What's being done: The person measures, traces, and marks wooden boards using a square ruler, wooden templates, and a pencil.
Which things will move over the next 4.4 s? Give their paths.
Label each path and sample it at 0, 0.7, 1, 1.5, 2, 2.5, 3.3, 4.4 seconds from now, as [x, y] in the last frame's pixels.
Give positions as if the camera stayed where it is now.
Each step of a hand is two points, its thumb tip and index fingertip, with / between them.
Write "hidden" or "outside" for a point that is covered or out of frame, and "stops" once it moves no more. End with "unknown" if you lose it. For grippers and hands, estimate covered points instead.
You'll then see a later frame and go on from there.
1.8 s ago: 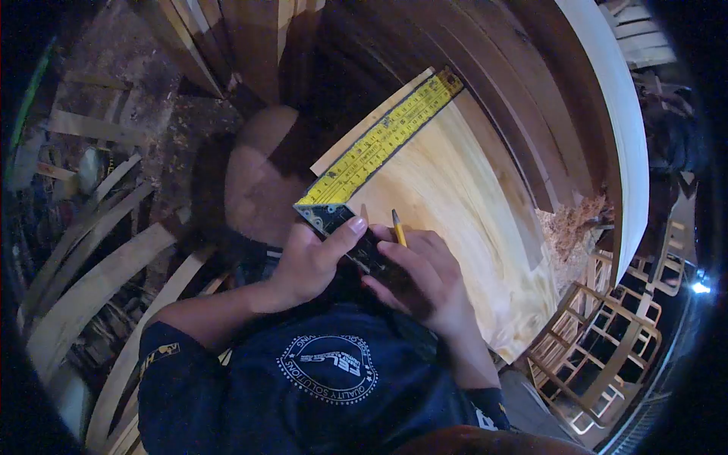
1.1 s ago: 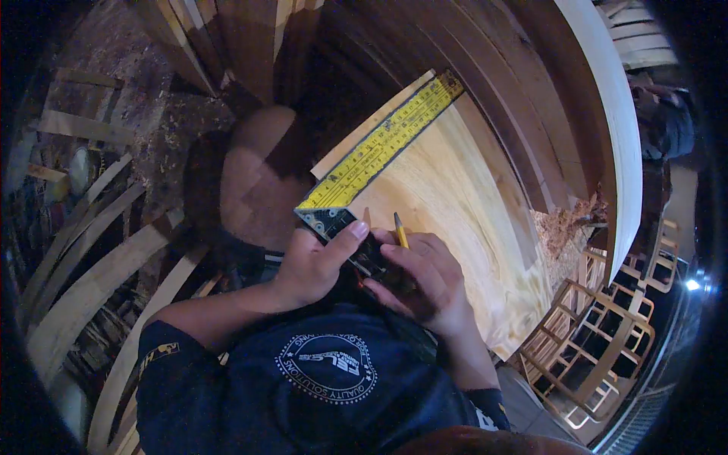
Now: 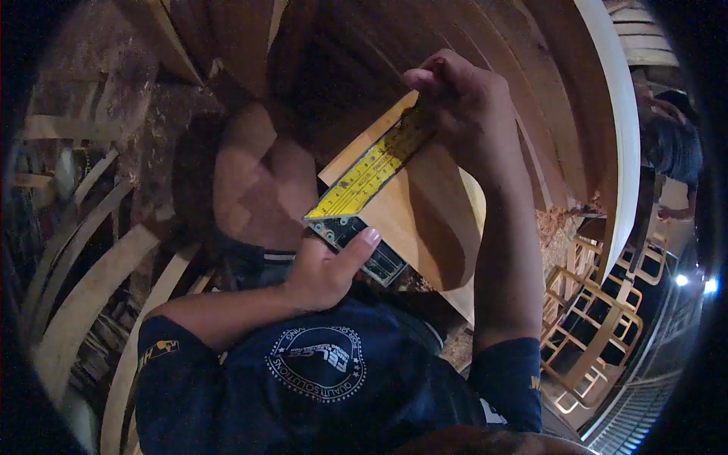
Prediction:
yellow try square with black handle: [366, 174] [340, 203] [371, 169] [364, 176] [377, 163] [359, 177] [471, 276] hidden
pale wooden board: [438, 222] [438, 222] [438, 222] [438, 222] [438, 222] [438, 222] [438, 222] [466, 233]
left hand: [374, 234]/[373, 233] [365, 236]/[364, 232] [371, 234]/[372, 231] [371, 235]/[373, 229] [369, 236]/[370, 230] [372, 235]/[373, 229] [450, 307]/[440, 282] [469, 185]/[415, 141]
right hand: [412, 83]/[419, 84] [338, 165]/[340, 157] [455, 67]/[449, 55] [418, 100]/[410, 86] [450, 65]/[446, 60] [385, 126]/[380, 108] [516, 271]/[516, 271] [530, 330]/[528, 329]

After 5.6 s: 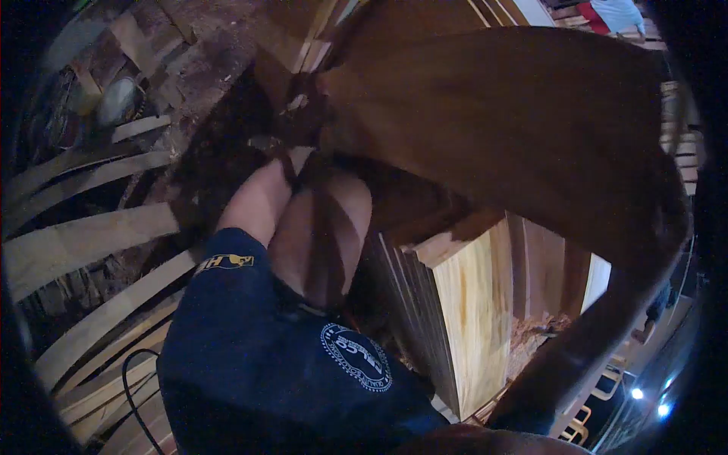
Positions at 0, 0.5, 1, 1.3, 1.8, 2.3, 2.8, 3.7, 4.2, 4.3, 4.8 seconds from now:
yellow try square with black handle: hidden hidden hidden [498, 429] [488, 392] [493, 397] [489, 397] [494, 396] [486, 404] [483, 407] [482, 327]
pale wooden board: [500, 125] [421, 84] [444, 60] stops
yellowish wooden board with orange streaks: [472, 313] [472, 313] [472, 313] [477, 319] [449, 302] [446, 307] [441, 309] [444, 304] [434, 297] [434, 296] [446, 309]
left hand: [324, 99]/[320, 101] [353, 87]/[345, 86] [474, 195]/[460, 170] [487, 267]/[460, 223] [484, 264]/[454, 217] [485, 261]/[457, 220] [476, 251]/[463, 228] [474, 243]/[465, 233] [463, 229]/[455, 222] [463, 230]/[457, 215] [508, 344]/[500, 329]
right hand: [624, 145]/[630, 138] [572, 75]/[589, 94] [557, 402]/[553, 404] [489, 430]/[478, 438] [475, 401]/[476, 405] [479, 403]/[477, 405] [482, 403]/[479, 409] [485, 405]/[478, 411] [486, 410]/[484, 416] [485, 412]/[483, 418] [475, 375]/[482, 381]

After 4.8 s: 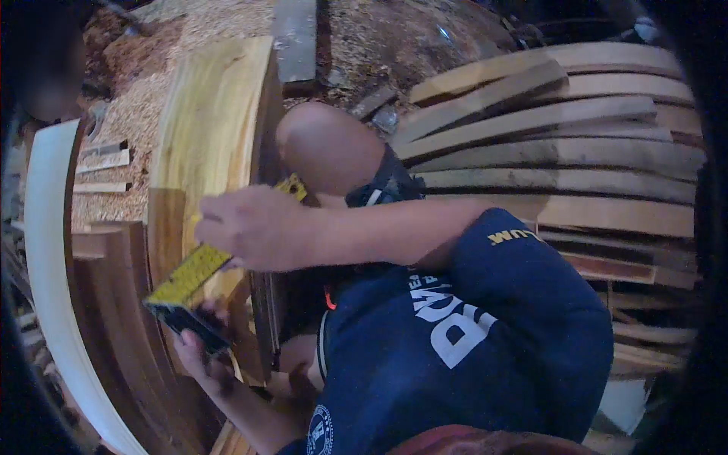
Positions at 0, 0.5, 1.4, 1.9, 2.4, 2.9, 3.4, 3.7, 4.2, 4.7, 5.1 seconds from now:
yellow try square with black handle: [196, 271] [186, 238] [193, 255] [204, 249] stops
yellow pencil: hidden hidden hidden [204, 277] [194, 268] [193, 277] [194, 270] [194, 267] [194, 273] stops
grey wooden block: [296, 40] [296, 40] [296, 40] [296, 40] [292, 24] [297, 39] [337, 38] [319, 35] [326, 52] stops
short grey wooden stick: [373, 102] [373, 102] [373, 102] [373, 102] [373, 102] [373, 102] [373, 102] [365, 98] [351, 90] [373, 60] [380, 21]
left hand: [186, 328]/[181, 298] [170, 319]/[179, 310] [208, 331]/[161, 333] [209, 264]/[218, 266] [203, 253]/[215, 265] [204, 268]/[219, 278] [199, 263]/[210, 270] [201, 262]/[208, 268] [199, 266]/[208, 271] stops
right hand: [226, 262]/[213, 234] [426, 127]/[421, 116] [224, 262]/[204, 263] [223, 115]/[212, 73] [260, 62]/[288, 36] [279, 62]/[302, 37] [331, 56]/[357, 40] [300, 59]/[328, 35] [362, 106]/[357, 98] [400, 68]/[392, 63] [384, 90]/[384, 81]

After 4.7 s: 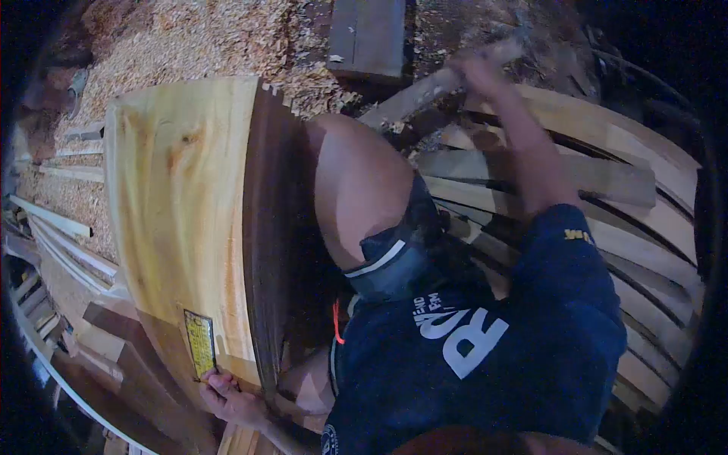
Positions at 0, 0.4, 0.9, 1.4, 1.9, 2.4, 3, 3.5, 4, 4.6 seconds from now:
yellow pencil: [204, 381] [202, 381] [205, 380] [203, 379] [206, 377] [210, 379] [212, 380] [212, 379] outside outside
grey wooden block: [370, 34] [370, 34] [367, 5] outside [382, 0] outside outside outside outside outside
short grey wooden stick: [438, 86] [470, 30] stops
left hand: [208, 376]/[212, 372] [208, 375]/[211, 371] [209, 377]/[215, 373] [208, 377]/[215, 374] [208, 375]/[219, 372] [213, 376]/[219, 372] [211, 375]/[218, 371] [213, 376]/[227, 381] outside outside
right hand: [465, 77]/[455, 65] [436, 98]/[437, 82] [318, 33]/outside [320, 37]/outside [345, 38]/[385, 3] [332, 43]/[383, 8] [356, 48]/[396, 31] [373, 75]/[385, 57] [546, 205]/[539, 188] unknown

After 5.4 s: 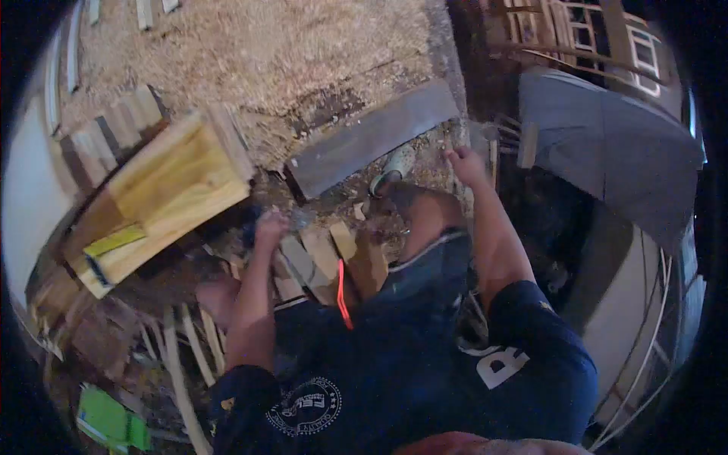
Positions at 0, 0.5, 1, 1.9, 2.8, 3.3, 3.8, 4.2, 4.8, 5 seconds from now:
grey wooden block: [373, 136] [366, 144] [352, 172] [251, 238] [249, 244] [246, 246] [239, 246] [233, 247] [220, 248] [220, 248]
left hand: [275, 211]/[281, 215] [279, 155]/[286, 153] unknown
right hand: [448, 151]/[455, 148] [444, 92]/[455, 98] [409, 100]/[423, 103] [292, 158]/[304, 157] [260, 185]/[272, 179] [259, 160]/[273, 152] [295, 51]/[301, 32] [262, 56]/[270, 34] [333, 108]/[342, 86] [295, 127]/[303, 101]

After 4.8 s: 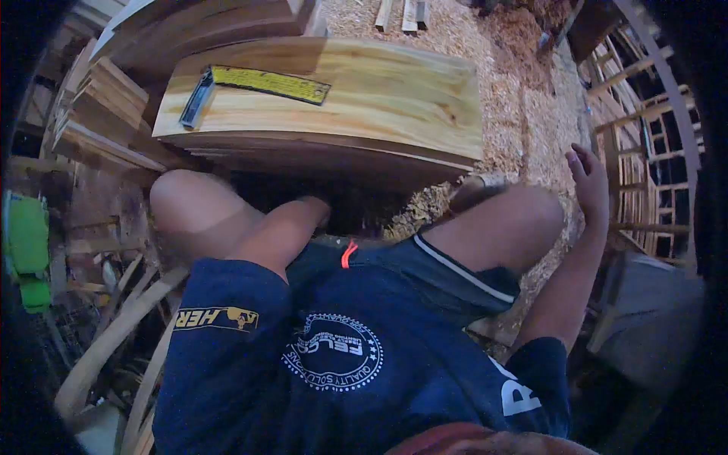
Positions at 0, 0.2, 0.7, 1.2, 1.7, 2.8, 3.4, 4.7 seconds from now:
yellow try square with black handle: [256, 82] [256, 82] [256, 82] [256, 82] [256, 82] [256, 82] [306, 63] outside
yellow pencil: hidden hidden hidden hidden [193, 73] [455, 8] hidden hidden
yellowish wooden board with orange streaks: [330, 93] [330, 93] [329, 120] [323, 113] [331, 112] stops
right hand: [571, 154]/[574, 147] [554, 141]/[558, 131] [447, 53]/[451, 65] [448, 52]/[460, 71] [459, 47]/[469, 63] [444, 19]/[439, 23] [404, 46]/[422, 28] outside

